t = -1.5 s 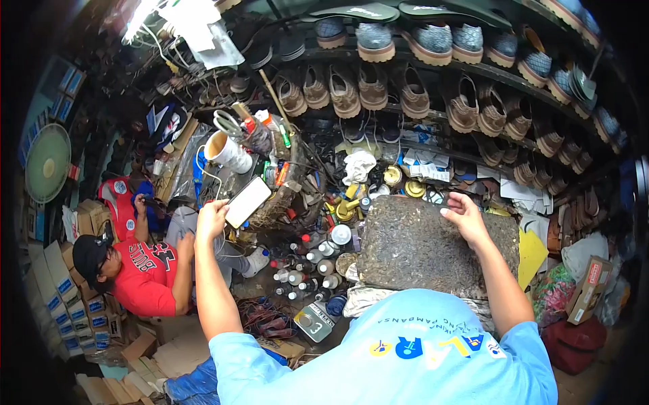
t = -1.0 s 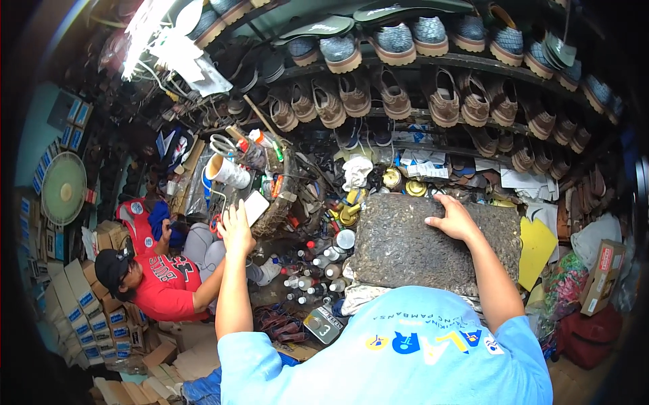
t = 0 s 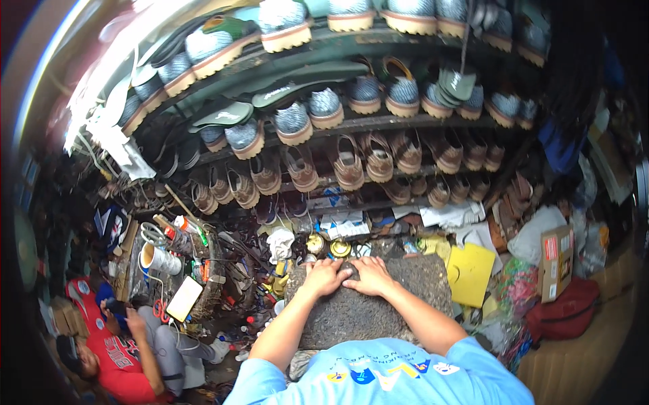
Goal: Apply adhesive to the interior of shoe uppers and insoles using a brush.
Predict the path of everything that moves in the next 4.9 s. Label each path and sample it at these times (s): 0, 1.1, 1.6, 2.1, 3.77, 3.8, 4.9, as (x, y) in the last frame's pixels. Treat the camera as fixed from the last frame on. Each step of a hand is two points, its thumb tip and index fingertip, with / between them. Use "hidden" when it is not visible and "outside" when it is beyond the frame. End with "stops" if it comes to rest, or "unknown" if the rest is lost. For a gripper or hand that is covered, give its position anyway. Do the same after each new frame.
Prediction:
stack of green insoles: (309, 81) (319, 83) (353, 140) (336, 285) (438, 279) (440, 281) (428, 270)
bunch of dark green insoles: (221, 115) (220, 111) (268, 173) hidden hidden hidden hidden
green, brown and blue brogue shoe: (243, 136) (243, 136) (243, 136) (243, 136) (243, 136) (258, 118) (344, 282)
left hand: (350, 273)/(339, 260) (219, 104)/(223, 104) (250, 217)/(252, 194) (315, 315)/(325, 279) (261, 125)/(242, 105) (258, 120)/(244, 102) (353, 328)/(356, 321)
right hand: (344, 285)/(353, 262) (338, 66)/(345, 79) (332, 162)/(335, 160) (473, 80)/(469, 90) (449, 297)/(460, 280) (450, 297)/(465, 280) (382, 339)/(375, 286)

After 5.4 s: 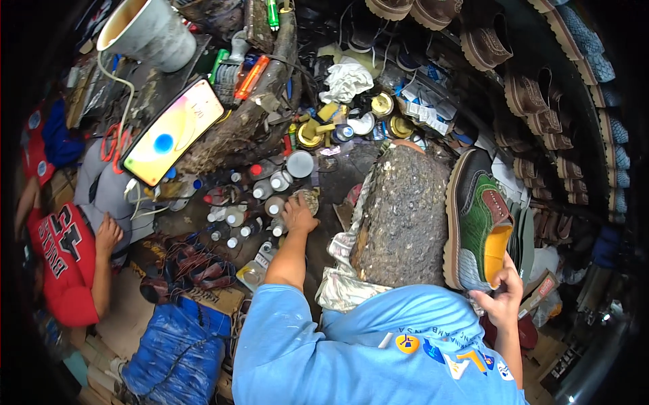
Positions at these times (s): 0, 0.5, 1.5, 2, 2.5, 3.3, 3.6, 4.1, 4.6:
stack of green insoles: (523, 241) (523, 241) (523, 241) (523, 241) (523, 241) (523, 241) (523, 241) (523, 241) (485, 245)
green, brown and blue brogue shoe: (480, 221) (493, 237) stops
white tub of adhesive: (304, 202) (302, 202) (310, 204) (286, 208) (435, 223) (434, 210) stops
round white tub lid: hidden hidden hidden (312, 221) (474, 240) (423, 171) (403, 154) (408, 156) (405, 145)
left hand: (319, 221)/(300, 192) (314, 214)/(297, 187) (322, 214)/(300, 184) (285, 232)/(259, 167) (405, 240)/(452, 167) (375, 101)/(391, 114) (335, 90)/(390, 112) (345, 106)/(385, 112) (346, 104)/(383, 107)
right hand: (472, 293)/(495, 285) (473, 305)/(492, 303) (465, 301)/(485, 297) (527, 319)/(532, 309) unknown

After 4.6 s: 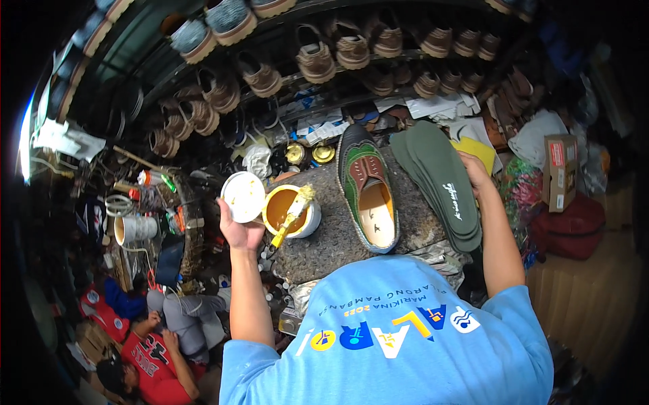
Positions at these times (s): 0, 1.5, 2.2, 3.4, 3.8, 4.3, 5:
stack of green insoles: (439, 182) (434, 162) stops
yellow glue brush: (292, 216) (289, 212) (247, 203) (111, 221) (243, 208) (246, 214) (263, 215)
left hand: (217, 200)/(242, 180) (280, 246)/(271, 230) (229, 241)/(225, 225) (85, 292)/(75, 264) (225, 210)/(223, 210) (241, 211)/(238, 212) (251, 210)/(249, 216)
right hand: (454, 150)/(444, 152) (380, 187)/(379, 182) (373, 249)/(369, 197) (375, 185)/(368, 179) (374, 185)/(373, 180) (367, 191)/(363, 188) (368, 190)/(358, 186)

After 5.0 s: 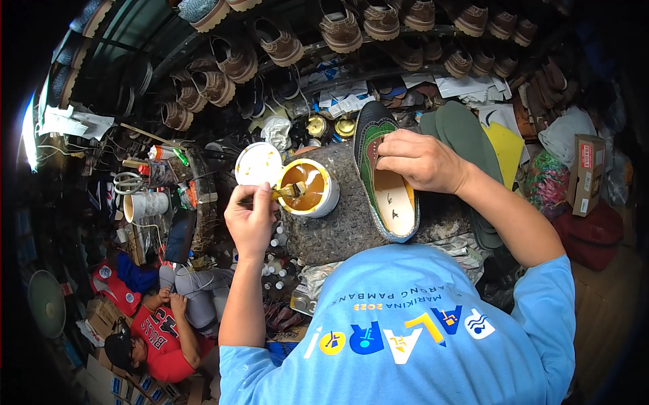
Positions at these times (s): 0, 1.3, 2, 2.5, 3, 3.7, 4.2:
yellow glue brush: (279, 192) (270, 196) (104, 174) (211, 220) (385, 182) (392, 195) (387, 197)
left hand: (266, 186)/(264, 193) (233, 195)/(240, 204) (69, 213)/(81, 213) (146, 282)/(147, 235) (395, 201)/(393, 197) (391, 204)/(391, 198) (389, 209)/(379, 218)

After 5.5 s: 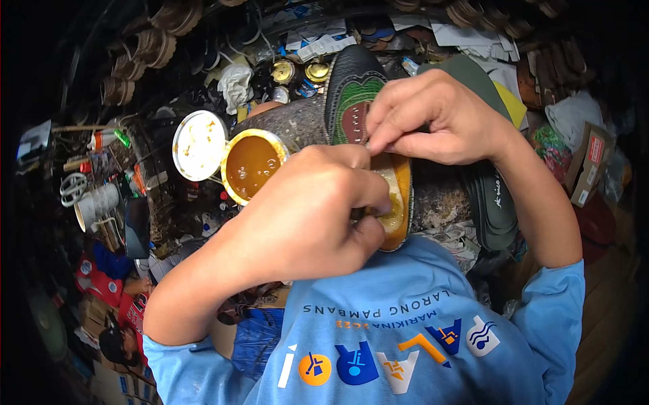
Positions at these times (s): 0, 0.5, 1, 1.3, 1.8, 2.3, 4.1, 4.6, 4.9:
green, brown and blue brogue shoe: (367, 142) (362, 160) (357, 147) (360, 142) (372, 132) (365, 138) (353, 146) (355, 144) (363, 150)
yellow glue brush: (371, 211) (403, 180) (385, 191) (373, 208) (369, 194) (365, 180) (372, 172) (374, 156) (378, 171)
left hand: (357, 220)/(381, 207) (347, 226)/(375, 213) (364, 241)/(388, 219) (366, 253)/(372, 233) (371, 178)/(357, 180) (353, 220)/(347, 221) (360, 215)/(346, 189) (360, 193)/(356, 181) (344, 156)/(341, 160)
right hand: (398, 146)/(377, 148) (387, 148)/(364, 147) (380, 140)/(360, 141) (372, 126)/(355, 126) (386, 127)/(369, 125) (377, 127)/(358, 127) (361, 127)/(337, 128) stops

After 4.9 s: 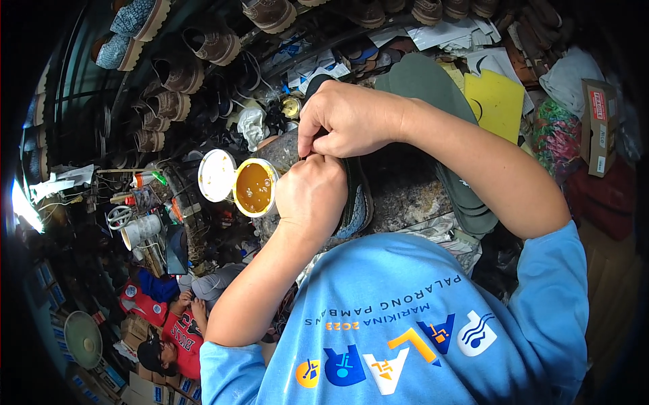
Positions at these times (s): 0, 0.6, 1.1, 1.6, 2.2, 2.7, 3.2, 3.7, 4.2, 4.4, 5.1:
single green insole: hidden hidden hidden hidden hidden hidden (446, 126) (452, 127) (422, 151) (303, 110) (303, 114)
green, brown and blue brogue shoe: (347, 164) (328, 167) (334, 168) (336, 164) (323, 157) (310, 167) (363, 198) (363, 198) (363, 198) (363, 198) (395, 211)
yellow glue brush: (325, 179) (322, 206) (321, 192) (320, 177) (270, 214) (203, 199) (210, 208) stops
left hand: (323, 172)/(322, 176) (324, 251)/(316, 244) (336, 188)/(325, 177) (327, 207)/(315, 212) (270, 255)/(263, 249) (215, 220)/(222, 218) (201, 232)/(187, 223) (363, 150)/(377, 126) (331, 185)/(378, 125) (254, 172)/(281, 114) (350, 208)/(339, 199)
right hand: (322, 146)/(307, 151) (321, 147)/(307, 153) (324, 149)/(311, 153) (323, 148)/(306, 154) (330, 146)/(313, 152) (357, 146)/(341, 152) (454, 202)/(483, 158) (478, 187)/(485, 175) (457, 229)/(475, 229) (386, 249)/(423, 195) (391, 241)/(416, 216)

